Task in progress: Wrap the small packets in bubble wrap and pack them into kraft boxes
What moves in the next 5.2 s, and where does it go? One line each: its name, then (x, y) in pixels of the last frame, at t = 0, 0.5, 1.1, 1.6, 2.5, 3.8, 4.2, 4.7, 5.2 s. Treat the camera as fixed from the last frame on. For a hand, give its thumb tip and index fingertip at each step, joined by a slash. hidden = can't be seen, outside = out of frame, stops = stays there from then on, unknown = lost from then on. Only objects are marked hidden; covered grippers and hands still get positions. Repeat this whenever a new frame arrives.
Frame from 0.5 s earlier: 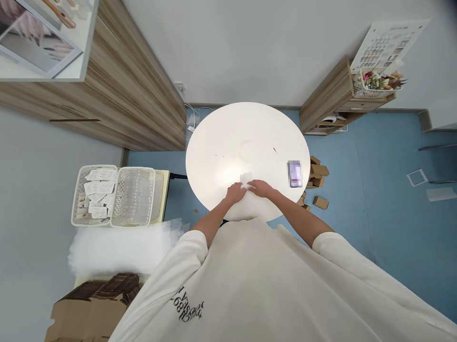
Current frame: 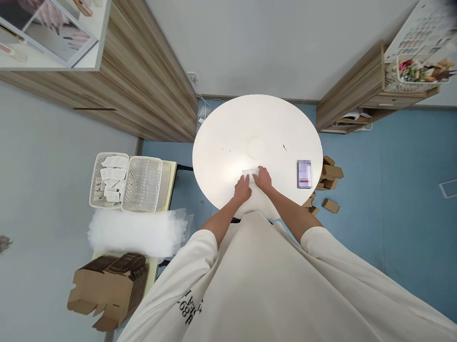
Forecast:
small packet in white bubble wrap: (251, 175) (250, 176) (218, 170) (206, 164) stops
brown kraft mailer box: (100, 294) (100, 294) (100, 294) (100, 294) (100, 294) (112, 278) (113, 276) (112, 275) (102, 283)
left hand: (248, 189)/(248, 176) (248, 190)/(248, 176) (214, 184)/(216, 170) (200, 181)/(206, 167) (209, 201)/(209, 186) (125, 315)/(118, 308) (122, 315)/(124, 308) (119, 318)/(124, 311) (102, 335)/(105, 320)
right hand: (255, 175)/(257, 169) (254, 178)/(256, 178) (221, 172)/(225, 172) (211, 168)/(213, 167) (229, 194)/(227, 191) (135, 293)/(132, 293) (132, 295)/(126, 290) (130, 288)/(134, 282) (109, 303)/(111, 296)

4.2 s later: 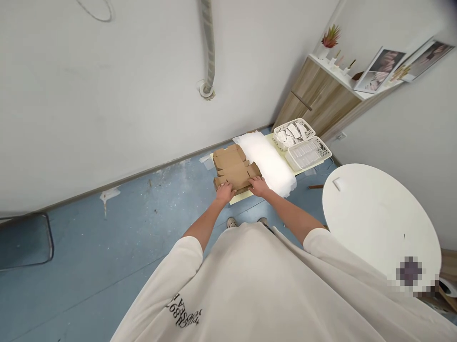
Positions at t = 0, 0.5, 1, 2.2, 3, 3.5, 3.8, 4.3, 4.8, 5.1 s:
brown kraft mailer box: (234, 167) (234, 166) (233, 163) (334, 191) (365, 224) (358, 219) (352, 219) stops
left hand: (235, 190)/(233, 188) (234, 189)/(232, 189) (228, 185)/(232, 181) (337, 210)/(340, 198) (366, 234)/(365, 227) (355, 222)/(354, 217) (347, 221)/(349, 216) (357, 224)/(354, 225) (355, 225)/(355, 223) (357, 225)/(364, 223)
right hand: (249, 188)/(247, 182) (252, 184)/(250, 184) (252, 177)/(248, 176) (354, 216)/(352, 202) (376, 251)/(376, 239) (364, 241)/(363, 232) (357, 237)/(358, 234) (366, 235)/(362, 235) (384, 228)/(378, 230) (383, 231)/(377, 232)

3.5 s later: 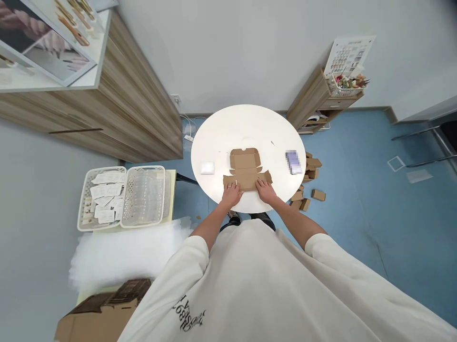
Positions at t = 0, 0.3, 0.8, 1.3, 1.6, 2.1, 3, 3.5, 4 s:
left hand: (242, 192)/(240, 185) (240, 193)/(238, 184) (247, 185)/(247, 186) (247, 186)/(246, 182) (247, 186)/(249, 175) (247, 186)/(247, 179) (230, 185)/(229, 176) (240, 185)/(241, 175) (237, 185)/(238, 183)
right hand: (260, 191)/(255, 182) (256, 191)/(256, 185) (257, 184)/(257, 184) (259, 161)/(260, 164) (261, 164)/(261, 167) (253, 181)/(253, 169) (252, 187)/(252, 170) stops

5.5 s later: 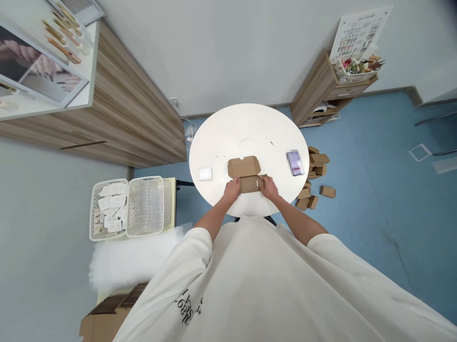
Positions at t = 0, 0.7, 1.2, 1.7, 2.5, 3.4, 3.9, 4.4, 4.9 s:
small packet in white bubble wrap: (205, 174) (205, 174) (205, 174) (205, 174) (205, 174) (237, 180) (250, 184) stops
left hand: (238, 194)/(241, 179) (238, 194)/(240, 179) (238, 194)/(241, 179) (238, 193)/(241, 179) (205, 175)/(198, 174) (234, 182)/(233, 179) (247, 183)/(249, 178) (241, 179)/(239, 174) (230, 168)/(232, 170)
right hand: (263, 188)/(262, 180) (256, 184)/(258, 185) (258, 183)/(259, 183) (255, 186)/(256, 179) (255, 191)/(250, 177) (255, 190)/(251, 177) (253, 190)/(251, 173) (255, 185)/(254, 173) (259, 166)/(257, 168)

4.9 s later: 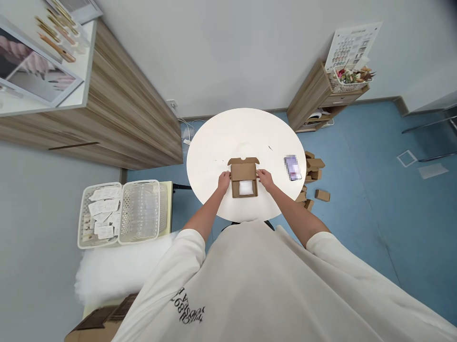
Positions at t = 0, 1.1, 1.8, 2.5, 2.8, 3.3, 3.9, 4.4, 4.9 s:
brown kraft mailer box: (244, 179) (243, 193) (243, 192) (243, 186) stops
left hand: (228, 172)/(231, 175) (233, 202)/(235, 196) (236, 196)/(231, 185) (231, 187)/(232, 181) (231, 187)/(234, 182) (231, 188)/(234, 182) (231, 190)/(233, 182) (231, 198)/(231, 182) (231, 194)/(233, 183)
right hand: (258, 171)/(256, 172) (256, 202)/(254, 197) (256, 195)/(257, 186) (258, 189)/(255, 180) (258, 188)/(255, 180) (258, 189)/(255, 180) (257, 189)/(255, 180) (251, 197)/(254, 181) (252, 192)/(253, 183)

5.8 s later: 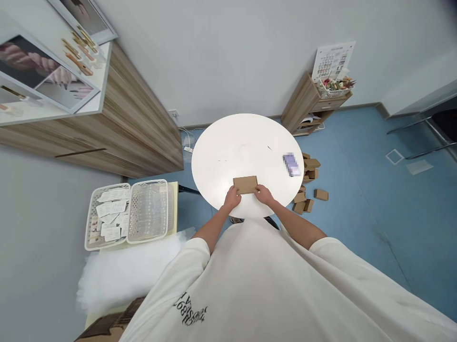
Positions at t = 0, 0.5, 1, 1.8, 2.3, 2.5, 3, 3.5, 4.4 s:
brown kraft mailer box: (246, 184) (256, 178) (302, 171) hidden hidden hidden hidden hidden hidden
left hand: (239, 196)/(240, 190) (251, 192)/(251, 185) (295, 184)/(294, 177) (327, 174)/(323, 163) (315, 173)/(313, 164) (307, 174)/(305, 165) (275, 184)/(272, 174) (230, 203)/(226, 194) (188, 210)/(185, 202)
right hand: (256, 191)/(254, 191) (267, 185)/(265, 182) (312, 179)/(309, 177) (340, 179)/(336, 175) (328, 179)/(324, 176) (322, 178)/(317, 174) (292, 177)/(287, 172) (244, 195)/(240, 191) (204, 198)/(198, 195)

